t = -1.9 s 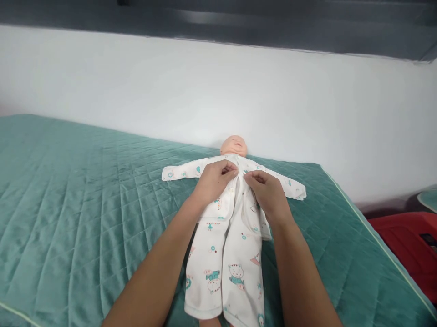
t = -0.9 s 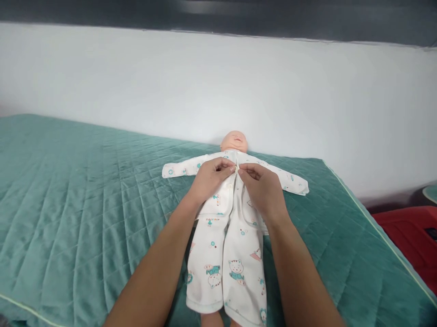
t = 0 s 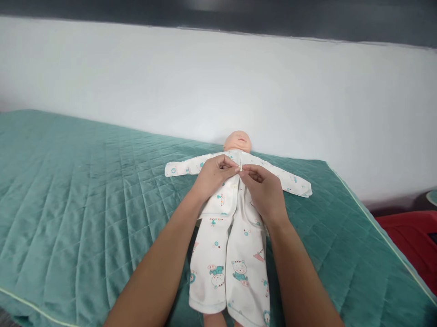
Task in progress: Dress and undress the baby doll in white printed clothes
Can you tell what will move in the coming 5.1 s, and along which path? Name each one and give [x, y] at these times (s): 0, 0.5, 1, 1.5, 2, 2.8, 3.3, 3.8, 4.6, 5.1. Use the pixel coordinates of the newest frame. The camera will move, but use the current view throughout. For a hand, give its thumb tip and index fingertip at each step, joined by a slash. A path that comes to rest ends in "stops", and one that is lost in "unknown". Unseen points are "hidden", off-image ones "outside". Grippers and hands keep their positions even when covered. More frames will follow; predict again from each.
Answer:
left hand: [243, 167]/[238, 169] [244, 168]/[240, 171] [241, 168]/[238, 162] [237, 170]/[238, 167] [240, 190]/[239, 192] [241, 183]/[238, 186] [240, 185]/[238, 187] [243, 188]/[237, 191] [234, 195]/[235, 184] [191, 176]/[198, 163]
right hand: [241, 172]/[241, 169] [240, 176]/[242, 170] [238, 177]/[240, 169] [240, 177]/[243, 170] [245, 194]/[247, 197] [241, 180]/[243, 196] [242, 178]/[242, 194] [247, 175]/[247, 187] [253, 175]/[253, 183] [248, 189]/[249, 168]

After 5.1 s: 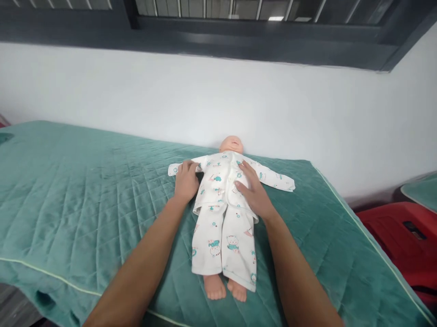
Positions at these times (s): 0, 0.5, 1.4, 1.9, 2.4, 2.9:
left hand: [191, 175]/[197, 164] [175, 174]/[177, 162] [173, 182]/[173, 171] [218, 211]/[224, 200] [223, 206]/[225, 204] [198, 269]/[207, 257]
right hand: [239, 181]/[240, 164] [276, 191]/[289, 180] [269, 198]/[275, 180] [249, 225]/[249, 208] [240, 205]/[233, 203] [248, 283]/[242, 269]

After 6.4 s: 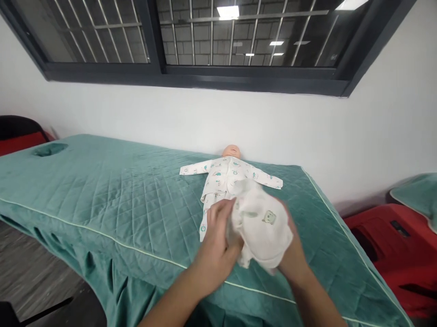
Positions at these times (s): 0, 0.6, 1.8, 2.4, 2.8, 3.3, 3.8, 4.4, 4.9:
cream garment with green prints: [262, 225] [288, 213] [302, 221] stops
left hand: [239, 233]/[236, 201] [211, 191]/[216, 184] [229, 158]/[235, 156] [229, 162]/[234, 163] [229, 166]/[232, 165] [230, 167]/[231, 166] [228, 171]/[232, 173] [228, 177]/[231, 177] [228, 178]/[230, 178]
right hand: [263, 221]/[273, 192] [284, 218]/[281, 194] [233, 161]/[230, 157] [234, 169]/[235, 163] [232, 172]/[232, 167] [231, 173]/[231, 168] [235, 174]/[236, 171] [231, 177]/[234, 177] [230, 178]/[235, 177]

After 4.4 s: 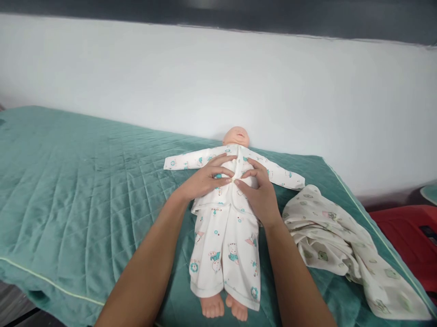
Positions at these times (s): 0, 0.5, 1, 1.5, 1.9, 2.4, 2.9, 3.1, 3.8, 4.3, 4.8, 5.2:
white baby shirt with teal prints: [234, 177] [234, 178] [234, 177] [235, 177] [236, 177] [235, 176] [234, 176] [234, 177] [234, 176] [235, 176] [214, 172] [213, 169]
left hand: [233, 180]/[238, 180] [234, 182]/[237, 180] [236, 183]/[235, 182] [234, 182]/[235, 181] [232, 180]/[236, 179] [235, 183]/[237, 179] [233, 182]/[231, 183] [230, 182]/[229, 183] [233, 180]/[232, 183] [236, 184]/[234, 182] [214, 155]/[208, 157] [210, 162]/[209, 156]
right hand: [238, 180]/[243, 180] [237, 181]/[244, 179] [239, 179]/[244, 179] [240, 179]/[243, 177] [240, 178]/[244, 177] [239, 181]/[242, 178] [237, 182]/[238, 181] [237, 183]/[236, 183] [236, 183]/[234, 182] [238, 179]/[239, 183] [251, 171]/[255, 170] [259, 171]/[262, 176]

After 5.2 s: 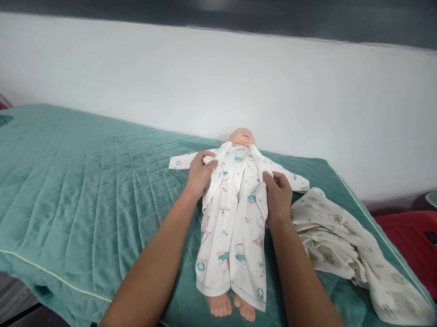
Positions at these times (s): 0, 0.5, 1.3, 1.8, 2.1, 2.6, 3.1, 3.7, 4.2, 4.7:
white baby shirt with teal prints: [218, 170] [202, 169] [212, 169] [206, 171] [208, 176] [203, 180] [203, 182] [203, 181] [209, 181] [209, 182]
baby doll: [236, 203] [236, 203] [236, 203] [236, 203] [236, 203] [236, 203] [236, 203] [239, 202] [248, 199] [250, 200]
left hand: [216, 162]/[214, 157] [186, 166]/[189, 163] [211, 159]/[217, 149] [200, 155]/[208, 151] [209, 157]/[217, 149] [206, 162]/[211, 151] [202, 156]/[207, 148] [202, 154]/[206, 149] [195, 156]/[206, 151] [195, 158]/[202, 152]
right hand: [264, 172]/[267, 178] [285, 185]/[289, 187] unknown

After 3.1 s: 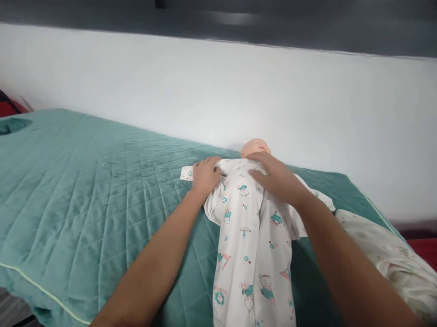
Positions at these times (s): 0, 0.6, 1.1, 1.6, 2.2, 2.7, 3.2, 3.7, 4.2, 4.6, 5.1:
white baby shirt with teal prints: [216, 195] [216, 194] [222, 195] [222, 196] [219, 199] [216, 195] [291, 200] [290, 208] [288, 207] [288, 207] [279, 202]
baby doll: [255, 219] [256, 221] [268, 219] [270, 221] [263, 221] [257, 220] [257, 220] [246, 219] [242, 217] [240, 218] [232, 208]
left hand: [216, 167]/[221, 160] [215, 165]/[220, 160] [209, 167]/[220, 162] [208, 169]/[215, 163] [216, 171]/[221, 163] [213, 173]/[216, 163] [275, 169]/[273, 166] [290, 193]/[284, 188] [281, 187]/[281, 182] [284, 185]/[285, 180] [270, 166]/[271, 163]
right hand: [252, 170]/[245, 159] [223, 171]/[223, 168] [239, 164]/[237, 160] [241, 162]/[239, 158] [237, 167]/[235, 157] [288, 186]/[285, 176] [301, 190]/[295, 176] [297, 187]/[297, 181] [306, 188]/[305, 187] [307, 187]/[304, 188] [313, 188]/[315, 190]

